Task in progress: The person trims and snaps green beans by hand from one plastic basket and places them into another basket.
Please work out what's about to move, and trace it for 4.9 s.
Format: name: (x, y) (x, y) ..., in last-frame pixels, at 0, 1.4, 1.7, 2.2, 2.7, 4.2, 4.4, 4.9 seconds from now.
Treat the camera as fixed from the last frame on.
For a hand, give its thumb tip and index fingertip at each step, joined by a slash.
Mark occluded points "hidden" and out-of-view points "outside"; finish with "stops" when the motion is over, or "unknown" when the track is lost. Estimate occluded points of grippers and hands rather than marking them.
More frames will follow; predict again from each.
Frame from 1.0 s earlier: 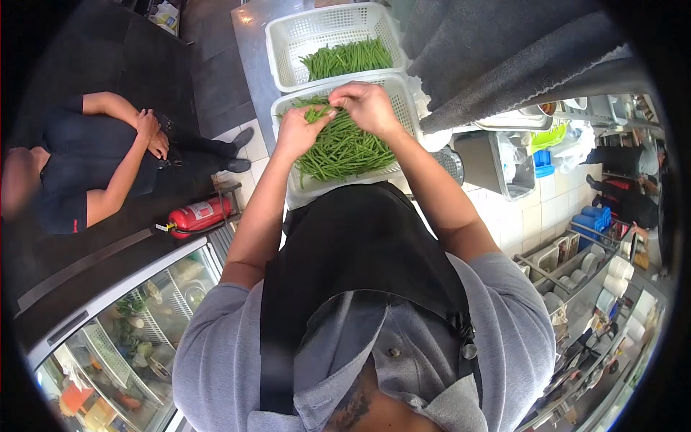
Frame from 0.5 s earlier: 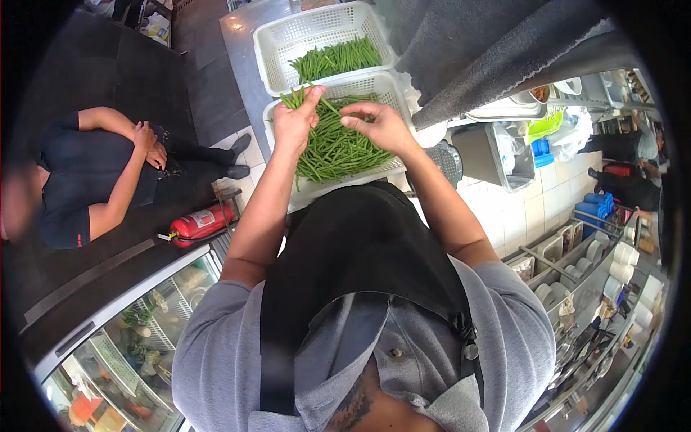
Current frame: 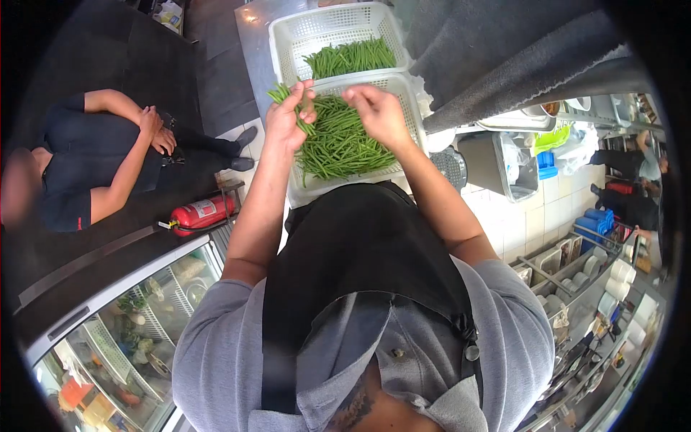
bunch of green beans: (289, 106) (293, 118) (310, 110) (322, 104) (324, 104) (316, 102) (294, 102) (278, 111)
left hand: (298, 83)/(309, 83) (310, 116)/(311, 112) (331, 114)/(330, 112) (344, 106)/(346, 111) (346, 106)/(345, 110) (333, 97)/(334, 95) (313, 91)/(320, 94) (286, 92)/(300, 89)
right hand: (355, 92)/(350, 87) (336, 115)/(335, 115) (349, 101)/(349, 102) (364, 92)/(361, 90) (353, 104)/(351, 100) (351, 120)/(353, 117) (357, 135)/(355, 134) (335, 129)/(336, 129)

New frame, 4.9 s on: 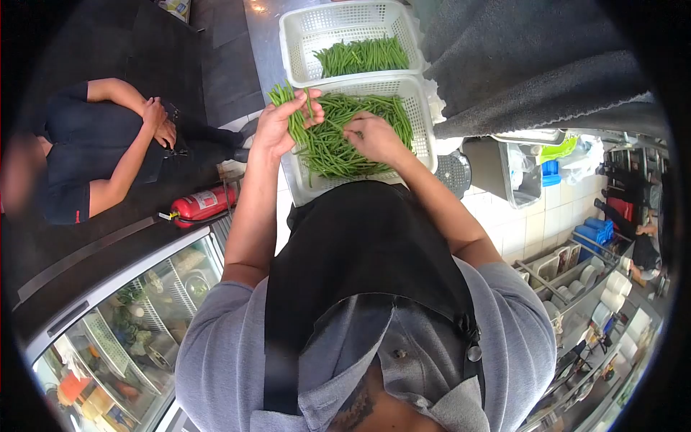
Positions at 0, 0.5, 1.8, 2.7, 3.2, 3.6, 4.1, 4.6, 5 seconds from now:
bunch of green beans: (290, 111) (310, 103) (326, 99) (305, 103) (310, 113) (332, 130) (338, 122) (328, 111) (320, 119)
left hand: (300, 92)/(313, 89) (329, 96)/(335, 105) (348, 94)/(350, 98) (320, 91)/(332, 95) (323, 111)/(321, 115) (333, 136)/(340, 125) (350, 131)/(344, 127) (345, 96)/(348, 99) (320, 95)/(330, 92)
right hand: (348, 132)/(348, 131) (377, 128)/(375, 121) (379, 100)/(383, 96) (346, 139)/(344, 138) (344, 139)/(343, 139) (376, 131)/(369, 126) (379, 138)/(381, 138) (375, 119)/(373, 119) (368, 122)/(369, 119)

